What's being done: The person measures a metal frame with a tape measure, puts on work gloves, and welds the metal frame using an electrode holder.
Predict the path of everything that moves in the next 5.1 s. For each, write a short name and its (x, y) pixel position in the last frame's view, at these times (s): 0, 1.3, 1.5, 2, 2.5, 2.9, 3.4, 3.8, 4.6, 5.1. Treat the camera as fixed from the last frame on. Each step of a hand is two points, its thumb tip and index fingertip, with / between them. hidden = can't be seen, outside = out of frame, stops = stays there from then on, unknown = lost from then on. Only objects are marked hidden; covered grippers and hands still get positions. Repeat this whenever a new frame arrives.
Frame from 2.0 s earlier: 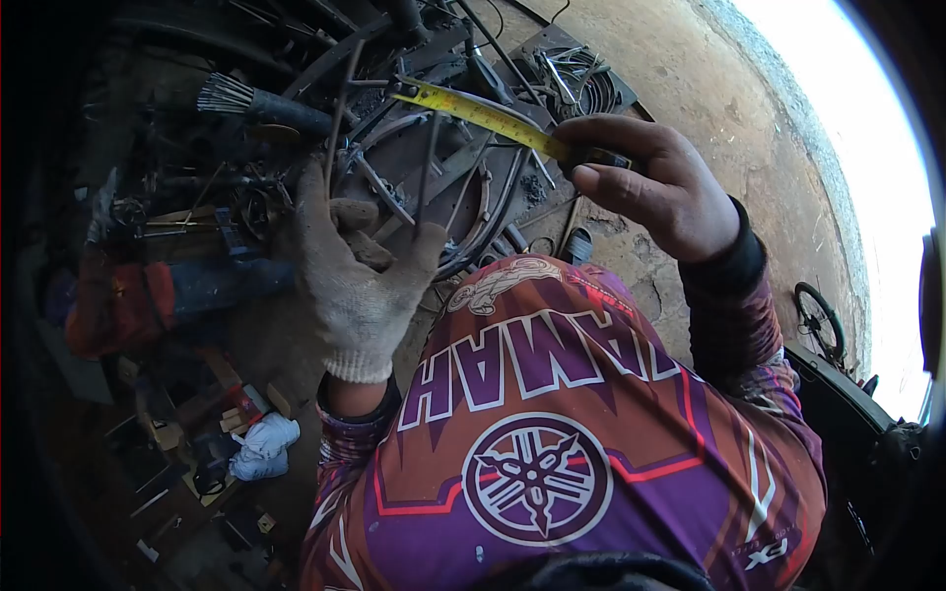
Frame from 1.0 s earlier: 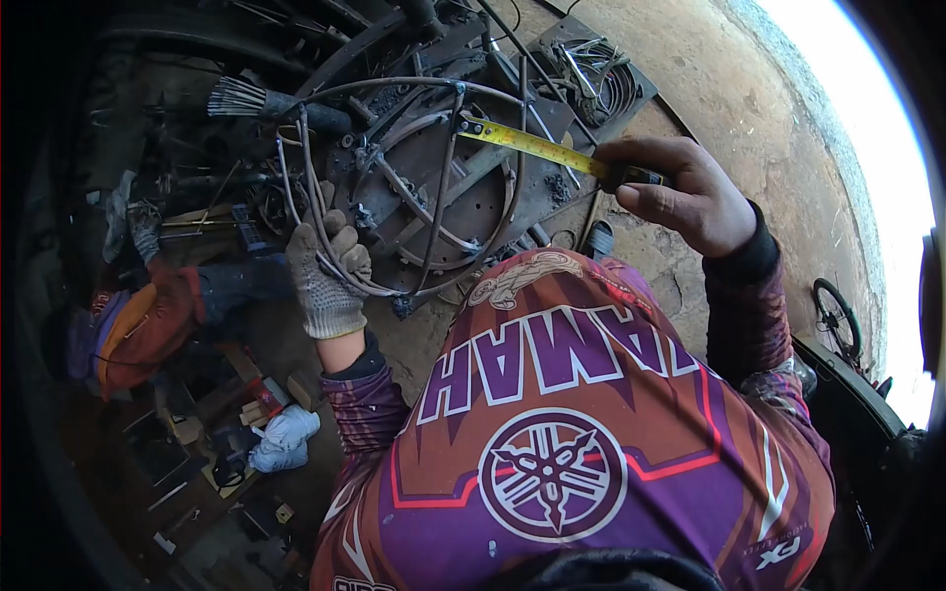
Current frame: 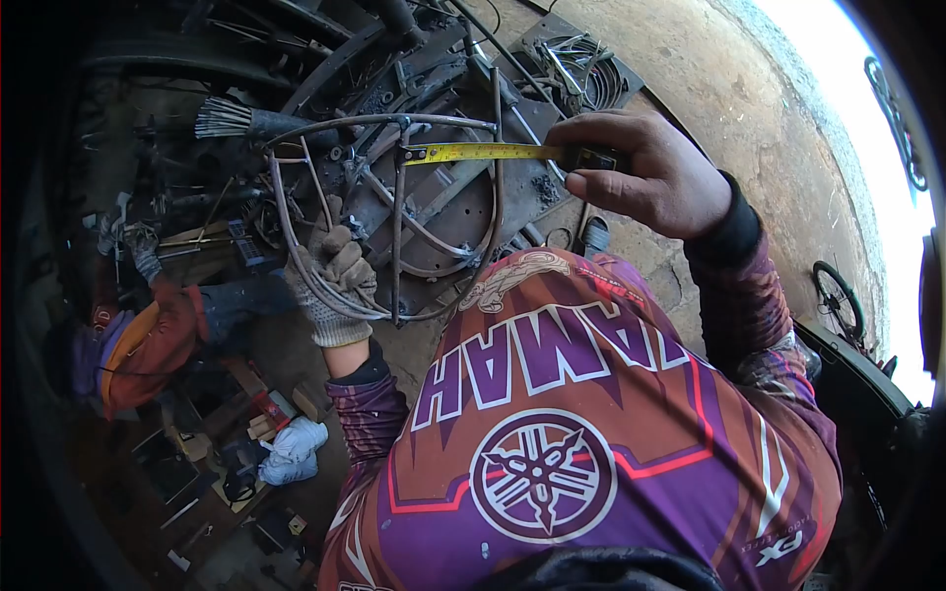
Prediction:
curved metal wire frame: (393, 207) (373, 192) (390, 193) (407, 190) (404, 191) (400, 190) (352, 200) (338, 210) (323, 220) (330, 207)
tape measure with yellow blade: (591, 158) (525, 183) (521, 185) (551, 187) (546, 189) (541, 189) (549, 198) (502, 228) (504, 186) (472, 190)
left hand: (291, 251)/(335, 200) (405, 281)/(271, 225) (417, 281)/(285, 221) (424, 277)/(286, 212) (426, 281)/(285, 214) (419, 279)/(278, 215) (383, 278)/(248, 230) (372, 280)/(247, 243) (279, 280)/(244, 249) (274, 260)/(271, 229)
right hand: (570, 181)/(551, 143) (524, 204)/(508, 153) (501, 227)/(490, 154) (515, 224)/(518, 157) (517, 224)/(515, 159) (514, 226)/(508, 159) (546, 235)/(511, 150) (486, 276)/(472, 195) (492, 199)/(497, 159) (458, 205)/(478, 161)

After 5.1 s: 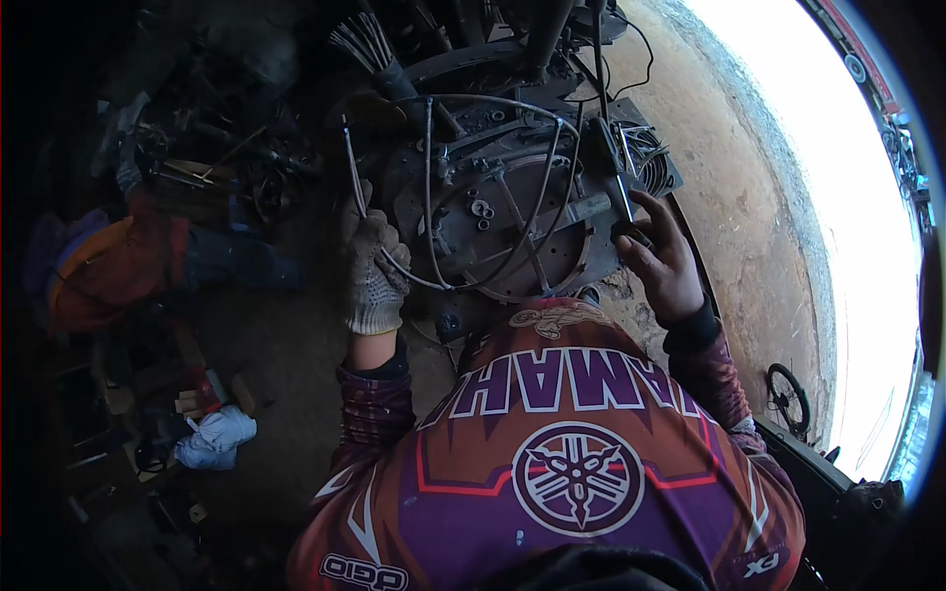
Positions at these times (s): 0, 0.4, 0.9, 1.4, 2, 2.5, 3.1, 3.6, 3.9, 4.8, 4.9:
curved metal wire frame: (458, 189) (453, 191) (464, 206) (468, 202) (428, 207) (411, 186) (434, 182) (410, 185) (405, 193) (465, 165) (488, 165)
tape measure with yellow blade: (633, 233) (580, 246) (553, 242) (567, 215) (516, 109) (504, 129) stops
left hand: (372, 216)/(367, 182) (355, 215)/(371, 191) (395, 233)/(400, 224) (404, 254)/(422, 246) (385, 255)/(391, 239) (383, 236)/(374, 214) (405, 231)/(387, 207) (400, 241)/(379, 212) (387, 237)/(388, 219) (414, 234)/(445, 226) (437, 238)/(473, 232)
right hand: (617, 241)/(622, 210) (575, 256)/(574, 226) (540, 239)/(548, 228) (562, 213)/(563, 196) (512, 128)/(508, 108) (488, 130)/(503, 103) (445, 199)/(452, 135) (381, 283)/(364, 252) (466, 232)/(463, 197) (585, 255)/(571, 230) (591, 267)/(572, 238)

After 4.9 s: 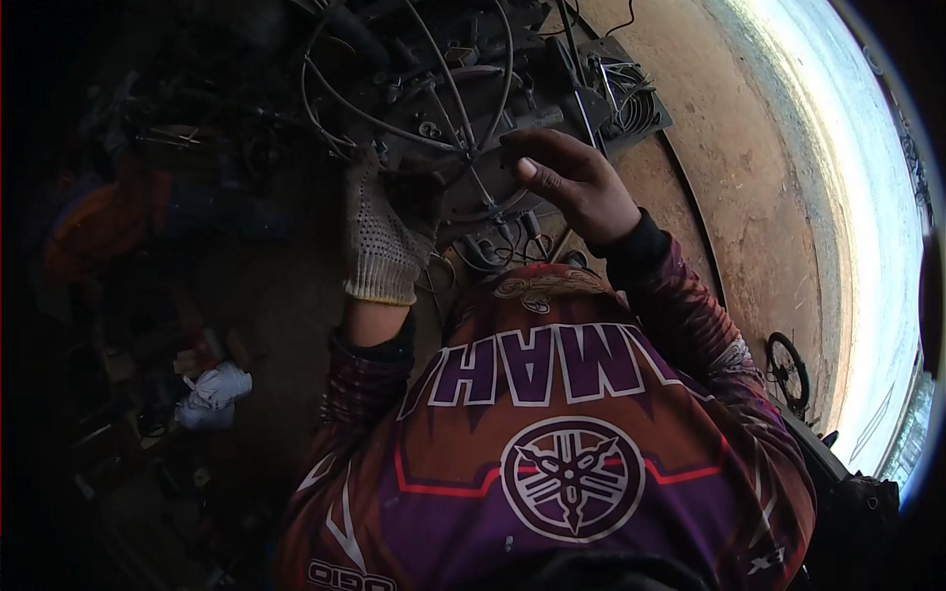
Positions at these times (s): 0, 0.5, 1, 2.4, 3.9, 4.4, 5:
curved metal wire frame: (411, 77) (429, 92) (458, 100) (392, 158) (461, 119) (456, 122) (453, 129)
left hand: (360, 153)/(400, 145) (421, 175)/(463, 162) (435, 154)/(462, 152) (427, 228)/(377, 156) (485, 174)/(480, 98) (492, 171)/(486, 95) (511, 250)/(509, 241)
right hand: (517, 169)/(504, 143) (548, 171)/(537, 168) (572, 96)/(545, 105) (618, 128)/(599, 137) (622, 261)/(626, 268) (621, 270)/(624, 276) (620, 282)/(624, 289)

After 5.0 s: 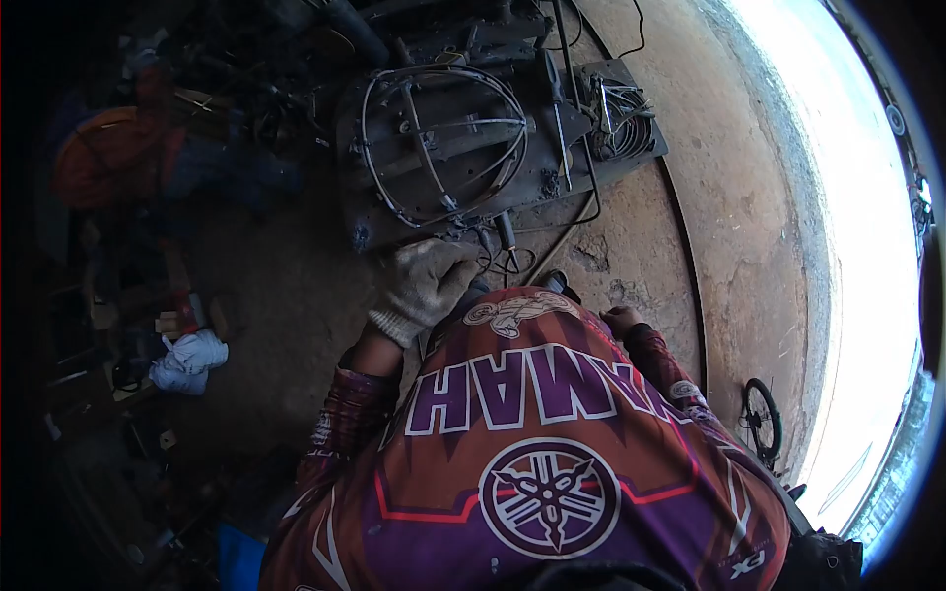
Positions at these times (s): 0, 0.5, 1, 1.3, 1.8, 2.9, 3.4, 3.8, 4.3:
dark knit glove with yellow cuff: hidden hidden hidden hidden hidden hidden (586, 132) (586, 132) (565, 115)
left hand: (471, 266)/(472, 257) (440, 333)/(430, 331) (443, 324)/(435, 326) (444, 317)/(439, 315) (420, 309)/(421, 315) (405, 300)/(403, 300) (419, 343)/(418, 344) (405, 374)/(406, 376) (415, 382)/(416, 384)
right hand: (598, 311)/(601, 319) (582, 302)/(590, 312) (588, 312)/(591, 311) (590, 315)/(588, 306) (591, 324)/(587, 315) (553, 290)/(565, 293) (610, 247)/(617, 259) (592, 141)/(593, 142) (559, 114)/(559, 112)

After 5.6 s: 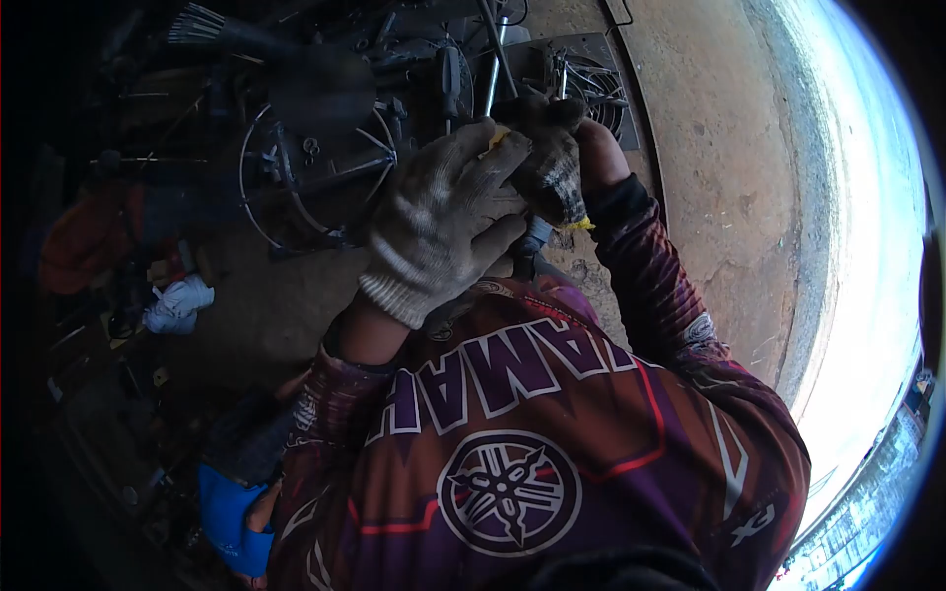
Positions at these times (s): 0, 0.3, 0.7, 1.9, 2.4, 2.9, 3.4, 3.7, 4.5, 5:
dark knit glove with yellow cuff: (550, 165) (511, 165) (490, 249) (599, 188) (545, 232) (576, 207) (580, 199) (544, 227) (540, 247) (509, 240)
left hand: (495, 201)/(499, 136) (519, 197)/(502, 161) (446, 256)/(445, 218) (513, 277)/(512, 243) (539, 228)/(540, 208) (533, 299)/(530, 270) (556, 324)/(557, 309) (561, 319)/(553, 302) (514, 269)/(519, 244) (501, 261)/(508, 227)
right hand: (563, 110)/(526, 109) (572, 189)/(539, 162) (552, 245)/(523, 241) (610, 183)/(611, 162) (548, 264)/(551, 243) (555, 254)/(544, 218) (566, 173)/(563, 144) (523, 211)/(508, 189) (483, 227)/(491, 208) (454, 234)/(466, 210)

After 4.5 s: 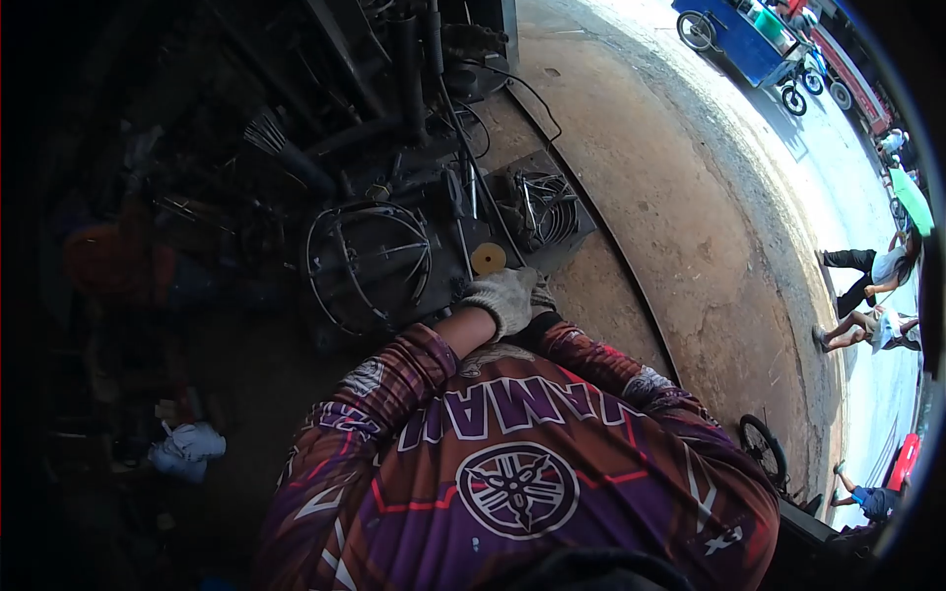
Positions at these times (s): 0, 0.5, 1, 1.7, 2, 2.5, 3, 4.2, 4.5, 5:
dark knit glove with yellow cuff: (540, 297) (516, 298) (554, 277) (564, 251) (568, 240) (568, 240) (574, 241) hidden hidden hidden
left hand: (525, 299)/(524, 286) (515, 298)/(513, 278) (531, 279)/(530, 267) (555, 312)/(553, 306) (564, 291)/(560, 275) (578, 288)/(577, 289) (548, 288)/(533, 272) (399, 285)/(380, 227) stops
right hand: (493, 300)/(496, 287) (473, 307)/(477, 290) (510, 296)/(517, 275) (538, 263)/(523, 279) (592, 204)/(557, 206) (569, 196)/(543, 204) (609, 198)/(570, 193) (511, 215)/(509, 227) (442, 208)/(465, 189) (454, 186)/(464, 175)

